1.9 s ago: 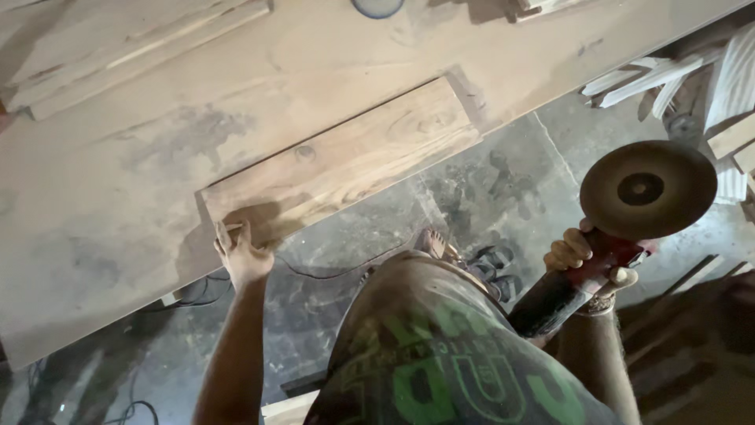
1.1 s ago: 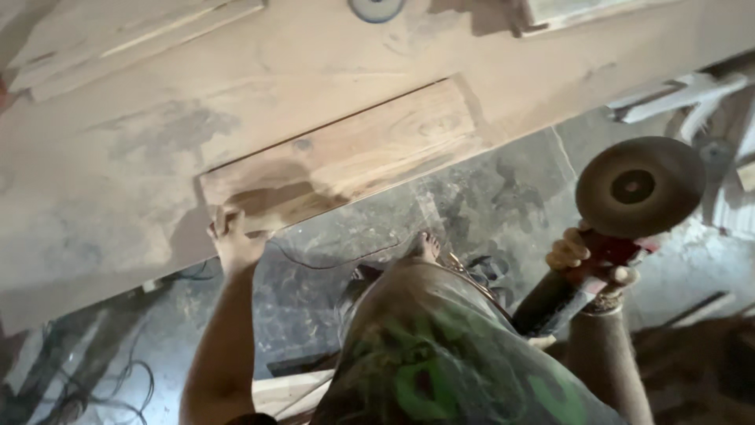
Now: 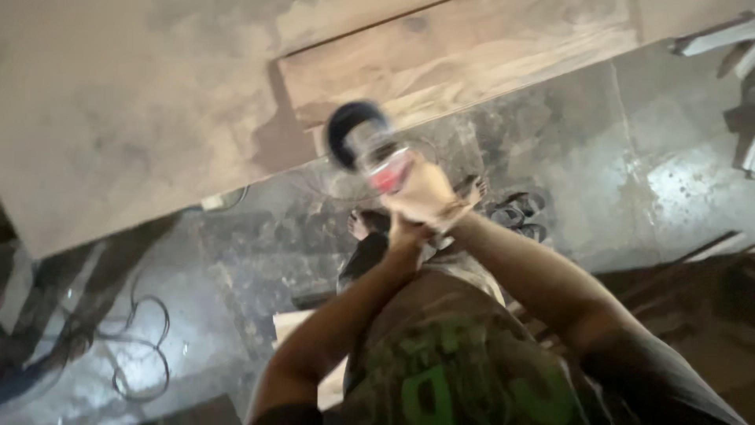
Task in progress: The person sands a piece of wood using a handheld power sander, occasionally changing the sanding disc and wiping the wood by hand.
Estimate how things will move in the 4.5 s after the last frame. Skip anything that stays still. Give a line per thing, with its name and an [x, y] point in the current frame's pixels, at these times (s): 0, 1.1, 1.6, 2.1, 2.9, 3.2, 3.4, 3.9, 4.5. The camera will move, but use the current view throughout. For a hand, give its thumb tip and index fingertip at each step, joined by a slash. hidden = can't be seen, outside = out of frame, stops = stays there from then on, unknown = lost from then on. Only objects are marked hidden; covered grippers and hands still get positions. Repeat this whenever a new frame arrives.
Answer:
red and black angle grinder: [392, 177] [594, 114] [476, 120] [367, 168] [475, 137] [499, 105] [510, 102] [472, 74] [469, 89]
worn brown-grey sanding disc: [357, 133] [586, 72] [467, 76] [353, 136] [458, 101] [478, 77] [477, 38] outside [482, 5]
small metal lock nut: hidden hidden hidden hidden hidden hidden hidden outside [479, 8]
left hand: [434, 219]/[415, 195] [596, 181]/[596, 166] [494, 180]/[490, 147] [420, 205]/[413, 185] [516, 187]/[508, 167] [527, 165]/[520, 142] [527, 153]/[522, 134] [484, 121]/[444, 97] [485, 68]/[447, 9]
right hand: [385, 195]/[399, 160] [571, 121]/[583, 111] [464, 130]/[480, 109] [374, 186]/[392, 157] [467, 152]/[498, 129] [485, 123]/[503, 106] [510, 89]/[489, 90] [628, 113]/[606, 111] outside

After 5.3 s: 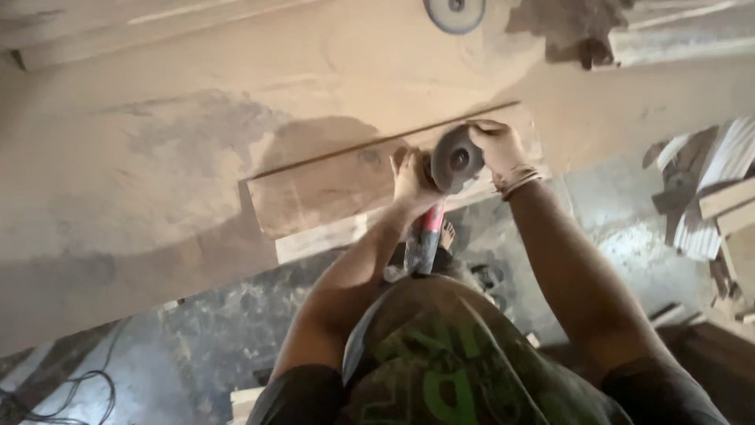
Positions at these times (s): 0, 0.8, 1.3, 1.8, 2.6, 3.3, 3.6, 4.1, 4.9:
red and black angle grinder: [432, 216] [432, 215] [441, 207] [434, 214] [432, 207] [428, 206] [429, 191] [416, 193] [403, 200]
worn brown-grey sanding disc: [458, 158] [451, 162] [453, 157] [447, 161] [447, 148] [440, 146] [445, 138] [426, 143] [427, 156]
small metal lock nut: [459, 159] hidden hidden [450, 161] [448, 148] [441, 146] [446, 138] [425, 144] [427, 156]
left hand: [455, 189]/[430, 156] [450, 186]/[426, 157] [453, 183]/[424, 151] [446, 191]/[428, 157] [445, 179]/[424, 147] [442, 180]/[419, 136] [443, 182]/[424, 136] [415, 193]/[391, 169] [403, 209]/[387, 175]
right hand: [471, 124]/[464, 123] [438, 127]/[435, 118] [440, 110]/[441, 115] [508, 105]/[503, 117] [495, 94]/[502, 93] [476, 92]/[477, 87] [384, 163]/[384, 153] [323, 203]/[320, 193] [279, 344]/[297, 322]

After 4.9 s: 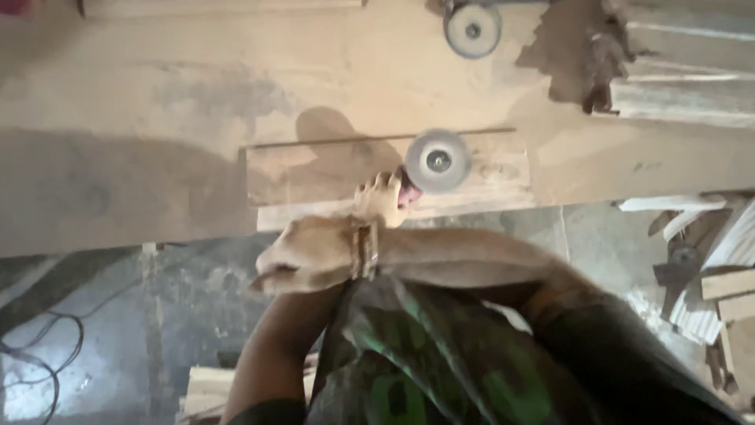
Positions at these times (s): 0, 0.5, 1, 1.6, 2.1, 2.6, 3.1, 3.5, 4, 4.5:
red and black angle grinder: [408, 191] [414, 188] [403, 193] [390, 198] stops
worn brown-grey sanding disc: [438, 161] [446, 156] [450, 154] [473, 156] [462, 150] [464, 144] [458, 142] [420, 140] [426, 146] [447, 164]
small metal lock nut: [438, 161] hidden hidden hidden hidden hidden hidden hidden hidden [397, 133]
left hand: [406, 207]/[397, 172] [437, 166]/[455, 149] [450, 159]/[454, 148] [480, 168]/[471, 144] [460, 168]/[470, 147] [455, 159]/[469, 147] [452, 152]/[443, 156] [400, 146]/[397, 130] [441, 178]/[436, 140] [394, 131]/[393, 120]
right hand: [266, 292]/[286, 281] [543, 146]/[530, 147] [534, 164]/[523, 162] [503, 166]/[505, 163] [499, 170]/[497, 164] [500, 158]/[499, 154] [494, 159]/[493, 155] [451, 147]/[450, 144] [472, 147]/[472, 139] [486, 167]/[485, 165]

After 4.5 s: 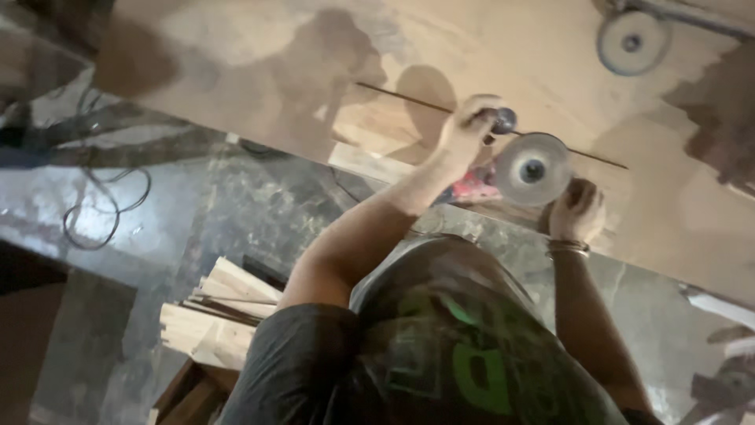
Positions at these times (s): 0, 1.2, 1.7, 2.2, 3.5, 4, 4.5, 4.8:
worn brown-grey sanding disc: [532, 170] [532, 170] [532, 170] [532, 170] [455, 114] [471, 128] [458, 129] [459, 138]
grinding disc with black printed label: hidden hidden hidden hidden [459, 114] [474, 129] [462, 131] [462, 140]
small metal lock nut: [501, 120] [386, 126] [364, 127] hidden [368, 121] stops
left hand: [497, 117]/[501, 105] [393, 137]/[382, 110] [367, 119]/[352, 97] [373, 116]/[367, 103] [421, 104]/[458, 102] [410, 111]/[475, 118] [426, 118]/[466, 122] [441, 126]/[469, 125]
right hand: [571, 188]/[571, 186] [573, 189]/[579, 180] [574, 190]/[577, 184] [575, 189]/[580, 182] [529, 195]/[568, 149] [452, 181]/[523, 84] [435, 196]/[478, 94] [438, 212]/[453, 110]

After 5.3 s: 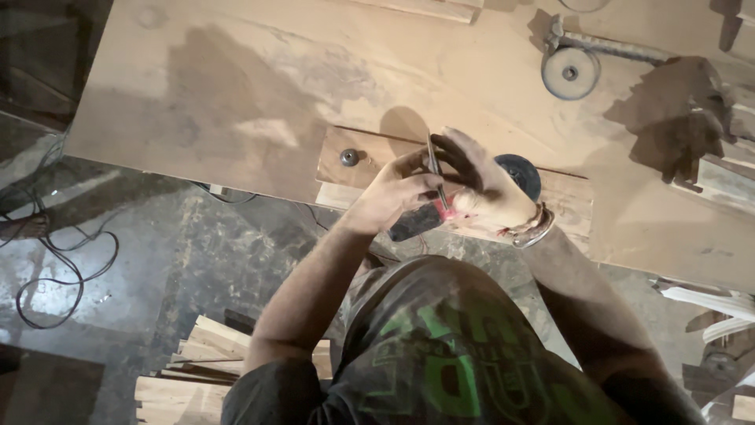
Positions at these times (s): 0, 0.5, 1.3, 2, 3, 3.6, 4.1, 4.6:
worn brown-grey sanding disc: [435, 172] [402, 120] [450, 82] [623, 72] [641, 78] [601, 124] [621, 109] [564, 119]
grinding disc with black printed label: [440, 172] [565, 140] [705, 119] outside outside [696, 162] [697, 152] [707, 137]
sanding disc with pale back: [570, 73] [570, 73] [570, 73] [570, 73] [600, 86] [545, 113] [576, 110] [533, 120]
left hand: [434, 174]/[453, 159] [431, 156]/[412, 128] [477, 111]/[458, 87] [649, 101]/[637, 71] [675, 110]/[679, 61] [595, 97]/[588, 80] [626, 78]/[642, 80] [560, 94]/[574, 98]
right hand: [465, 201]/[448, 133] [590, 152]/[585, 135] [699, 141]/[694, 134] outside [732, 93]/[690, 103] [667, 127]/[643, 132] [688, 114]/[677, 115] [706, 98]/[681, 103]

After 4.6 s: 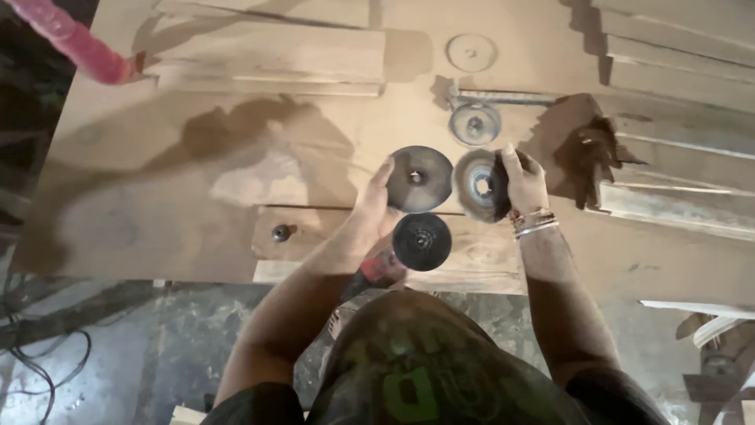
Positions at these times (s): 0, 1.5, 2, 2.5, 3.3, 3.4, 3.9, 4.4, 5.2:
worn brown-grey sanding disc: [416, 178] [258, 299] [270, 262] [241, 274] [260, 251] [266, 251] [314, 248] [358, 270] [405, 251]
grinding disc with black printed label: [483, 185] [453, 179] stops
sanding disc with pale back: [416, 178] [273, 292] [286, 254] [265, 261] [283, 241] [289, 242] [331, 246] [377, 273] [409, 254]
small metal lock nut: [281, 234] [283, 225] [274, 262] [268, 235] [262, 253] [272, 256] [323, 251] hidden hidden
left hand: [388, 162]/[407, 162] [254, 307]/[243, 298] [273, 272]/[270, 258] [256, 274]/[236, 249] [255, 263]/[261, 243] [258, 261]/[265, 242] [320, 274]/[310, 250] [351, 276]/[350, 255] [398, 260]/[386, 231]
right hand: [507, 147]/[496, 152] [283, 214]/[278, 216] [276, 266]/[265, 257] [260, 247]/[258, 241] [266, 261]/[243, 236] [276, 258]/[255, 206] [327, 258]/[321, 247] [361, 270]/[356, 241] [410, 254]/[425, 231]

